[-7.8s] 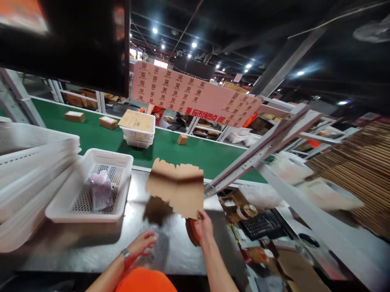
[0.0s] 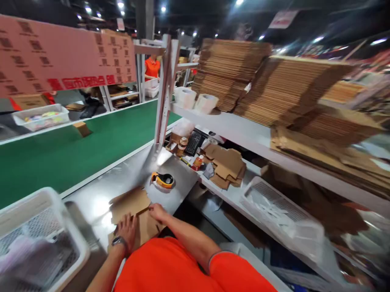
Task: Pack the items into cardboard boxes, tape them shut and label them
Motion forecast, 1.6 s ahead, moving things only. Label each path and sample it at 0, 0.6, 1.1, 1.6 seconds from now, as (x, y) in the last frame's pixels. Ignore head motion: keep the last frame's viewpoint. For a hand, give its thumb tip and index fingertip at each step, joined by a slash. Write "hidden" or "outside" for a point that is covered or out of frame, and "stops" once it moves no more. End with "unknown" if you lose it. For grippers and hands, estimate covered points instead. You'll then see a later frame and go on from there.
left hand: (128, 241)/(133, 217) (135, 245)/(138, 217) (136, 246)/(138, 217) (140, 249)/(139, 218)

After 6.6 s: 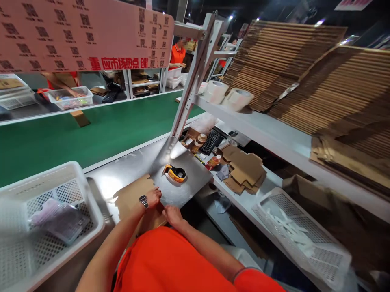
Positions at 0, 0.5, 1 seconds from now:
brown cardboard mailer box: (139, 206) (145, 203) (158, 195)
right hand: (163, 212)/(163, 213) (162, 210)/(159, 205) (172, 200)/(169, 194)

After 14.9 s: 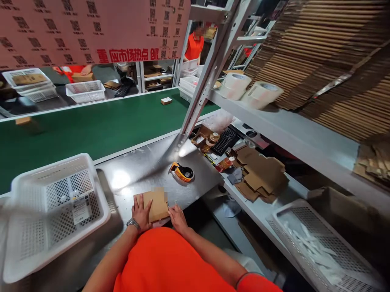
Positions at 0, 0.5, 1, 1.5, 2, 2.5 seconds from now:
brown cardboard mailer box: (153, 206) (154, 200) (158, 201) (159, 201) (157, 198) (157, 198)
left hand: (150, 226)/(151, 200) (148, 211)/(151, 198) (154, 210)/(154, 205) (154, 210)/(154, 205) (154, 206)/(153, 203) (153, 205)/(153, 203)
right hand: (169, 213)/(166, 212) (169, 200)/(167, 206) (163, 190)/(167, 198) (163, 190)/(167, 197) (165, 195)/(165, 199) (165, 194)/(163, 198)

